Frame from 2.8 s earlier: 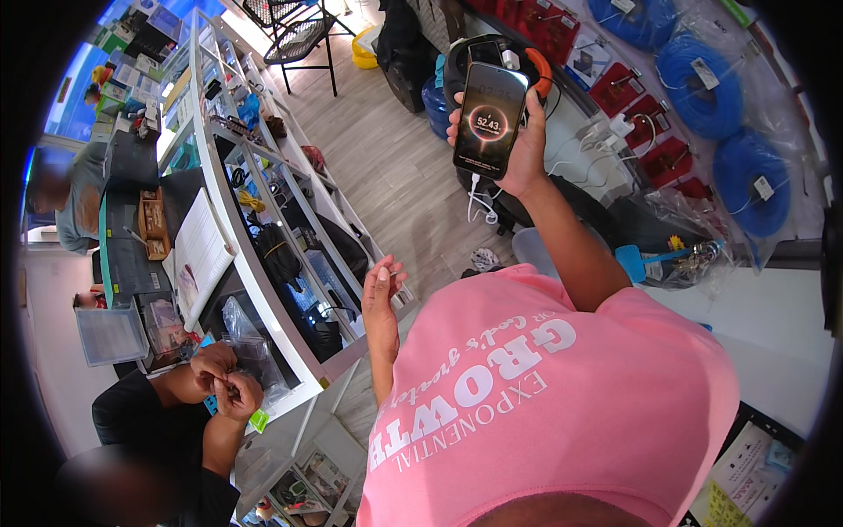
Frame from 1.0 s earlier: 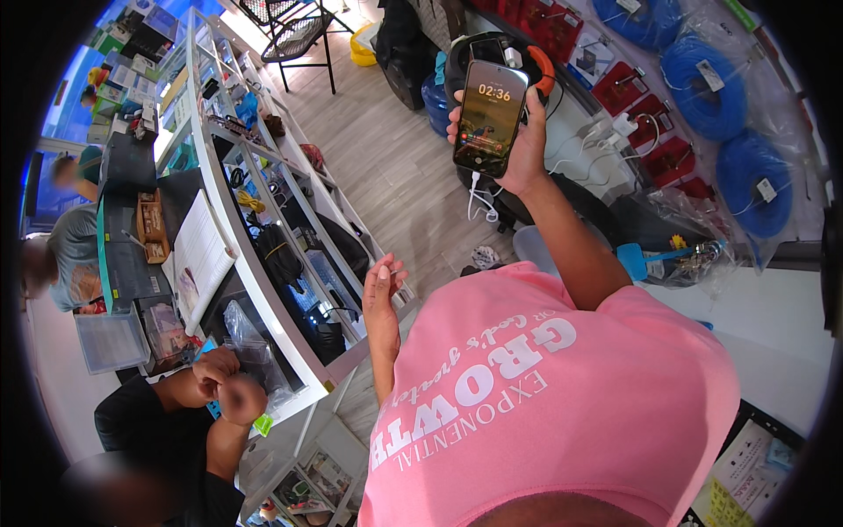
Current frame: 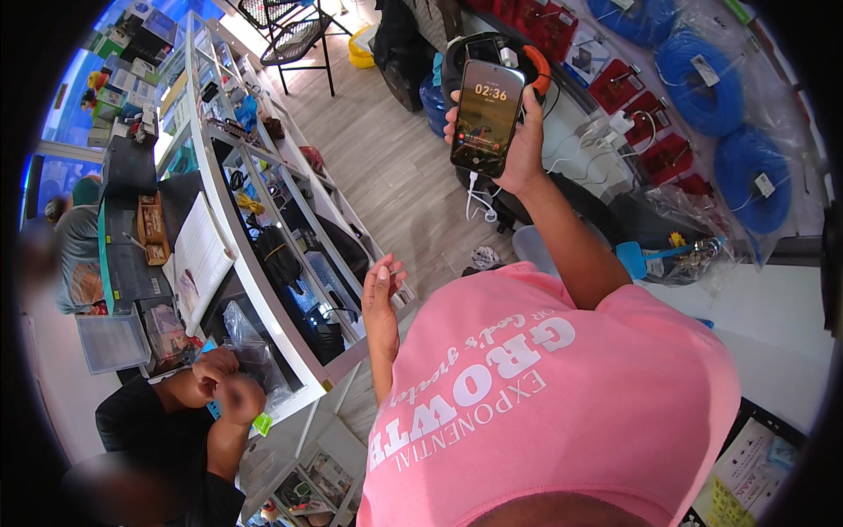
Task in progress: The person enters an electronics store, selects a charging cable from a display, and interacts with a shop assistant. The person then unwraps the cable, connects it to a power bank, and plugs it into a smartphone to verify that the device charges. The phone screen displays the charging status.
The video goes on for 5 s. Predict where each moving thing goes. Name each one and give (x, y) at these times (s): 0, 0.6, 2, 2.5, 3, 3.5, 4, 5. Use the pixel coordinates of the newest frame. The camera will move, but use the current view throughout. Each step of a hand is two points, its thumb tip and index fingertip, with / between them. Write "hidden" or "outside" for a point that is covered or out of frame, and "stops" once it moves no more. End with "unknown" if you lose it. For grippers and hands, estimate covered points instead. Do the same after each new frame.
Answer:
black smartphone: (487, 117) (465, 139) (340, 258) (345, 234) (273, 280) (239, 401) (254, 471) (291, 488)
white charging cable: (481, 206) (474, 225) (419, 282) (450, 249) (415, 267) (339, 396) (329, 456) (196, 398)
white charger adapter: (620, 123) (620, 123) hidden (555, 132) (517, 113) (287, 378) (236, 446) (185, 525)
left hand: (381, 268)/(392, 257) (383, 258)/(394, 246) (277, 261)/(317, 223) (275, 239)/(320, 194) (208, 316)/(230, 247) (215, 453)/(193, 398) (251, 510)/(218, 462) (286, 514)/(263, 484)
right hand: (533, 86)/(456, 95) (507, 103)/(433, 123) (586, 137)/(597, 131) (554, 130)/(554, 136) (537, 81)/(489, 105) (307, 352)/(308, 343) (298, 443)/(311, 433) (172, 438)/(164, 420)

